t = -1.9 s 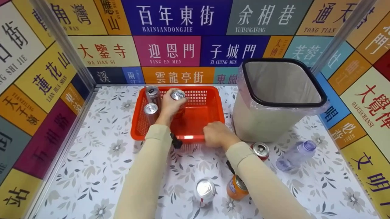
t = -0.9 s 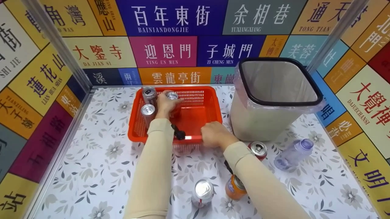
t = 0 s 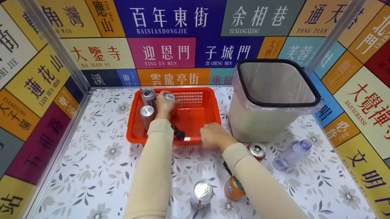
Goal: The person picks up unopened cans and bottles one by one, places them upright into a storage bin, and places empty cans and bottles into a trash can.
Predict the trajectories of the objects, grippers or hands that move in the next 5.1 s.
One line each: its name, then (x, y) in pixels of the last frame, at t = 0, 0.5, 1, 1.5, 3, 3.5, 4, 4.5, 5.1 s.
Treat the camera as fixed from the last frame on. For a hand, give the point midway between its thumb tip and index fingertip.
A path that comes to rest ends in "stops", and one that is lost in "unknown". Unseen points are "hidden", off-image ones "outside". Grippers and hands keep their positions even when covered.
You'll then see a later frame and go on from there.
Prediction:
left hand: (180, 95) (180, 92) (185, 83) (192, 87) (208, 192) (217, 188) (217, 188) (217, 188) (213, 184)

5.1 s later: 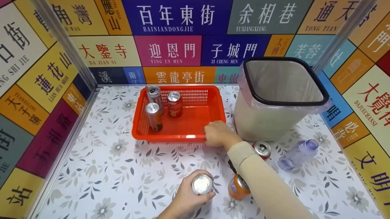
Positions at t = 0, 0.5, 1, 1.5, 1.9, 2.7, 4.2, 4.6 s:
white and silver soda can: (201, 187) (197, 185) (188, 177) (183, 169) (180, 161) (171, 133) (178, 117) (177, 116)
left hand: (217, 182) (213, 179) (202, 169) (197, 160) (192, 152) (181, 122) (187, 104) (185, 101)

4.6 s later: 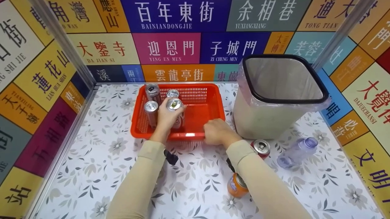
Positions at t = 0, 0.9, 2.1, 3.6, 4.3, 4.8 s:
right hand: (212, 134) (212, 134) (212, 134) (212, 134) (211, 135) (203, 132)

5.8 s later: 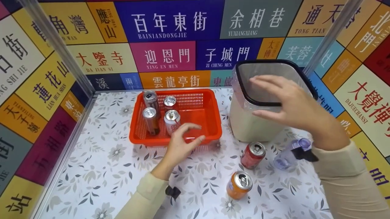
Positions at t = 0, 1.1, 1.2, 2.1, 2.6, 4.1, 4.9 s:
orange soda can: (239, 186) (239, 186) (239, 185) (241, 183) (241, 184) (227, 169) (214, 143)
left hand: (207, 130) (250, 170) (250, 170) (256, 177) (256, 181) (241, 164) (227, 137)
right hand: (256, 95) (288, 113) (287, 113) (289, 117) (285, 116) stops

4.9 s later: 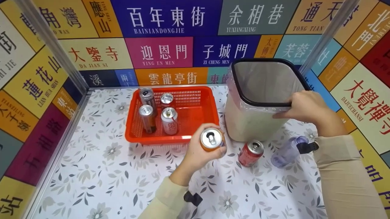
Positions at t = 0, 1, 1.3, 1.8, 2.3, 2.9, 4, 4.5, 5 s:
orange soda can: (213, 142) (229, 89) (240, 74) (248, 66) (263, 74) (266, 77) stops
left hand: (226, 135) (242, 74) (253, 62) (263, 52) (276, 63) (278, 67) stops

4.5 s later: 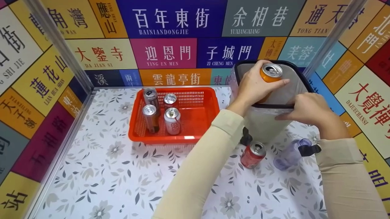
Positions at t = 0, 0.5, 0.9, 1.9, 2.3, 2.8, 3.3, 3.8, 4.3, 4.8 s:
left hand: (282, 69) (282, 70) (282, 70) (282, 70) (282, 70) (282, 70) (282, 69) (281, 66) (293, 80) (294, 102)

